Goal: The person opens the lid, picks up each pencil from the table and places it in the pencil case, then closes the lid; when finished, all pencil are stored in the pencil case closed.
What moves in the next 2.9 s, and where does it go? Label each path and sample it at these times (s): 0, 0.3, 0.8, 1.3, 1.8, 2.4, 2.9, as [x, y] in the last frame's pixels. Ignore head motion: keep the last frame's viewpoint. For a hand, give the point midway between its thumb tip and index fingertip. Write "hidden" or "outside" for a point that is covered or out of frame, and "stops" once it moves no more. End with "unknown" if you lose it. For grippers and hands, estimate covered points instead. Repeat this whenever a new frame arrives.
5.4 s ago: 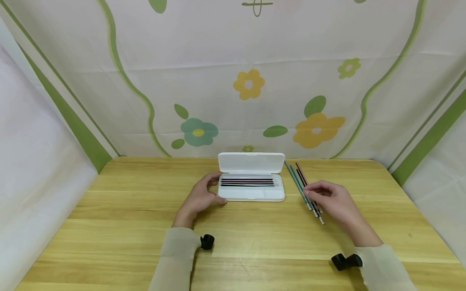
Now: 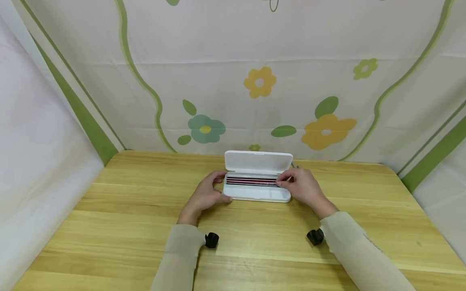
right hand: [279, 184] [278, 185] [279, 185] [279, 185] [281, 182] [296, 182] [314, 190]

